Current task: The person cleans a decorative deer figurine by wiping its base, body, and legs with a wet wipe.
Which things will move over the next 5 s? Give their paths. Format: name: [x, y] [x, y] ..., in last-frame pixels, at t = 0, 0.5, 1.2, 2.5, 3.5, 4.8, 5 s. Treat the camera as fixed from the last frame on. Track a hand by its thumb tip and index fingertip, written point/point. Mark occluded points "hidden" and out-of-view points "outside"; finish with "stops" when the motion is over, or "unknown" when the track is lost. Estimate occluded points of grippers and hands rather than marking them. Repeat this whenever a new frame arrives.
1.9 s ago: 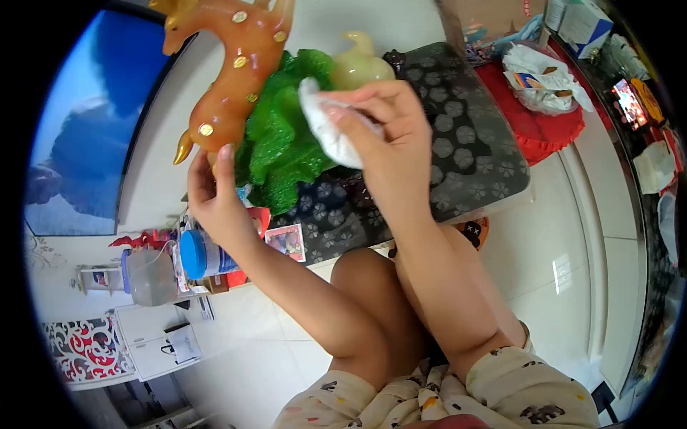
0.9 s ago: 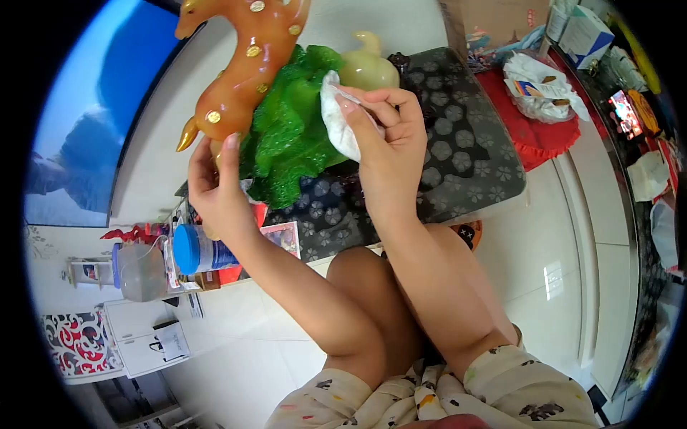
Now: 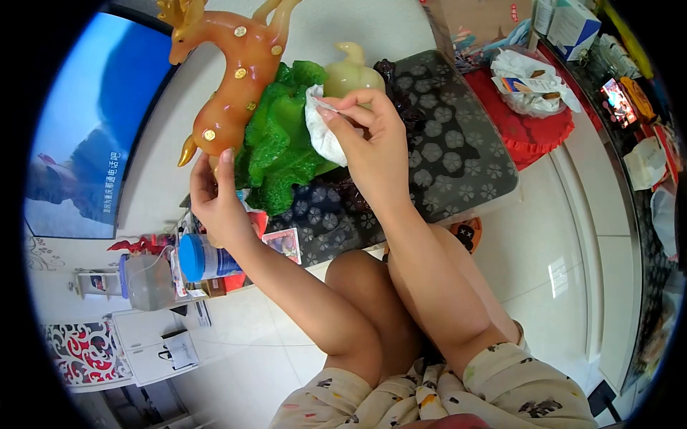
orange deer figurine with gold spots: [239, 82] [241, 81] [242, 82] [223, 90] [215, 100] [221, 101] [224, 99]
white wet wipe: [324, 128] [334, 116] [310, 135] [254, 135] [244, 138] [267, 135] [264, 137]
left hand: [224, 151]/[211, 146] [226, 149]/[210, 145] [228, 148]/[211, 145] [254, 156]/[227, 159] [263, 154]/[229, 153] [285, 154]/[241, 134] [285, 155]/[242, 136]
right hand: [326, 112]/[339, 109] [341, 104]/[353, 98] [309, 126]/[315, 116] [235, 124]/[245, 88] [228, 137]/[232, 114] [395, 79]/[399, 93] [397, 80]/[403, 96]

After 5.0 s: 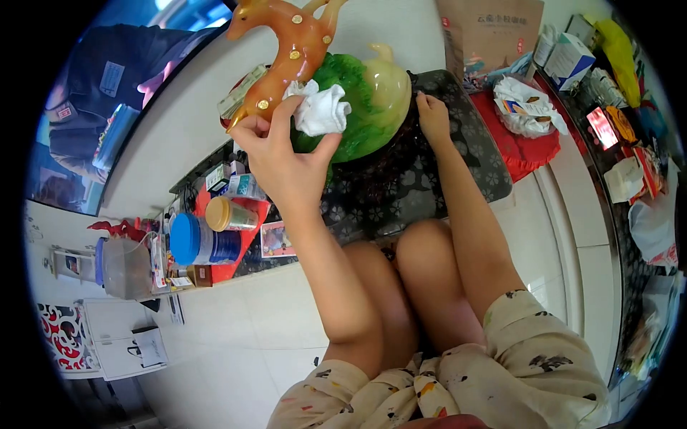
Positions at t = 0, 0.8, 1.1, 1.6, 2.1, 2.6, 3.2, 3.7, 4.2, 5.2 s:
orange deer figurine with gold spots: [290, 64] [311, 62] [314, 60] [346, 57] [402, 54] [358, 56] [361, 59] stops
white wet wipe: [319, 108] [329, 118] [329, 118] [346, 133] [394, 140] [353, 126] [335, 133] [322, 132] [330, 161] [320, 167]
left hand: [332, 130]/[299, 102] [345, 125]/[312, 99] [343, 125]/[313, 100] [357, 144]/[329, 110] [382, 133]/[375, 108] [364, 126]/[340, 101] [346, 141]/[326, 107] [327, 133]/[316, 113] [324, 152]/[320, 142] [284, 136]/[291, 123]
right hand: [418, 90]/[419, 105] [451, 78]/[449, 100] outside/[352, 4] outside [506, 5]/outside outside outside outside outside outside

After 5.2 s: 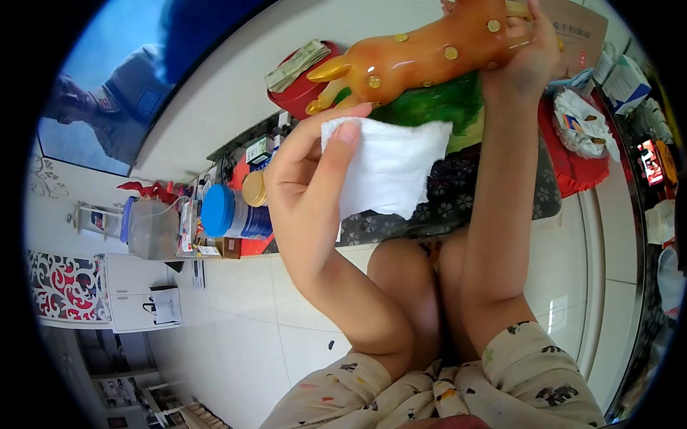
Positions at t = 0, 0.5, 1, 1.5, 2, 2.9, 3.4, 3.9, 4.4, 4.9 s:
white wet wipe: [386, 166] [361, 163] [427, 123] [423, 120] [422, 121] [309, 204] [374, 190] [395, 200] [344, 174] [393, 137]
left hand: [349, 126]/[356, 110] [307, 136]/[300, 116] [385, 97]/[401, 79] [427, 172]/[419, 98] [401, 166]/[414, 102] [278, 193]/[287, 192] [368, 179]/[360, 185] [397, 201]/[382, 195] [351, 170]/[336, 172] [389, 141]/[367, 124]

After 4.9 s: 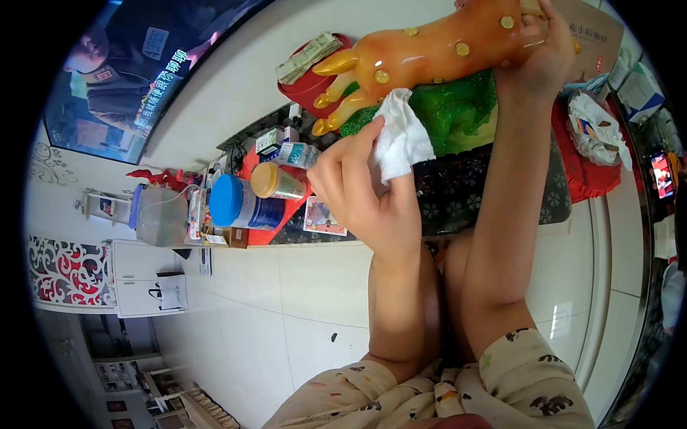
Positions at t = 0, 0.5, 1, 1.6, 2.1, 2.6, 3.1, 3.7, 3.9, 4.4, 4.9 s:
orange deer figurine with gold spots: [449, 49] [448, 49] [449, 47] [456, 51] [457, 49] [458, 50] [436, 71] [434, 70] [466, 47] [453, 50] [451, 52]
white wet wipe: [401, 135] [438, 108] [453, 116] [444, 131] [365, 148] [360, 190] [383, 183] [383, 183] [386, 183] [277, 162] [428, 128]
left hand: [397, 140]/[375, 122] [425, 133]/[415, 99] [453, 117]/[432, 114] [419, 124]/[412, 118] [318, 127]/[327, 127] [338, 168]/[334, 177] [284, 223]/[280, 226] [374, 177]/[360, 177] [382, 184]/[369, 186] [259, 169]/[243, 180] [426, 140]/[417, 116]
right hand: outside [549, 0]/outside [563, 10]/outside [564, 8]/outside [552, 3]/outside [557, 4]/outside [557, 18]/outside [558, 16]/outside [556, 4]/outside [551, 3]/outside [549, 2]/outside

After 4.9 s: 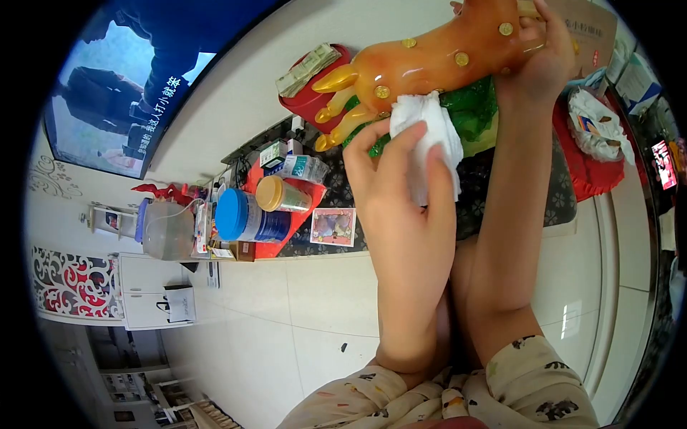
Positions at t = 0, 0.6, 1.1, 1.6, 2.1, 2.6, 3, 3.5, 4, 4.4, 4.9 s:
white wet wipe: [429, 137] [366, 151] [348, 137] [396, 118] [399, 117] [374, 131] [278, 194] [362, 176] [410, 137] [427, 137] [430, 146]
left hand: [428, 149]/[418, 125] [379, 160]/[363, 148] [377, 151]/[391, 126] [448, 129]/[440, 118] [447, 117]/[435, 114] [403, 123]/[396, 122] [291, 166]/[278, 172] [361, 146]/[363, 141] [444, 171]/[432, 136] [444, 167]/[433, 135] [444, 169]/[444, 148]

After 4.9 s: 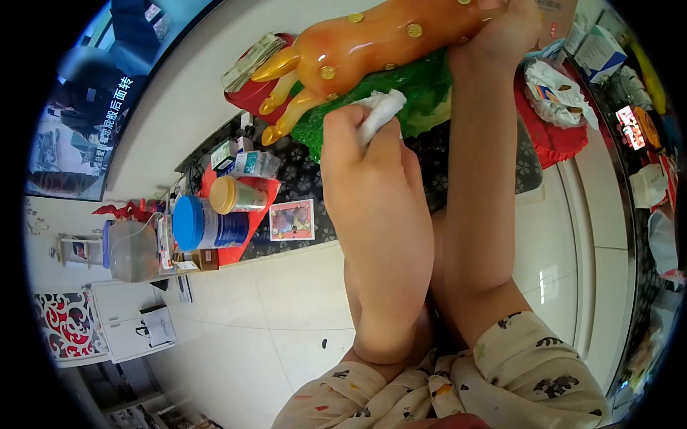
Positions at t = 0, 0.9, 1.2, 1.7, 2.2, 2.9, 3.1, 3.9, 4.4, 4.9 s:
white wet wipe: [379, 113] [344, 154] [326, 152] [350, 131] [364, 113] [304, 155] [333, 135] [365, 139] [305, 154] [321, 132]
left hand: [398, 140]/[395, 117] [356, 160]/[357, 132] [330, 147]/[320, 129] [375, 138]/[369, 119] [396, 140]/[385, 117] [316, 150]/[309, 138] [350, 140]/[345, 125] [388, 157]/[381, 135] [314, 144]/[309, 130] [338, 131]/[340, 122]

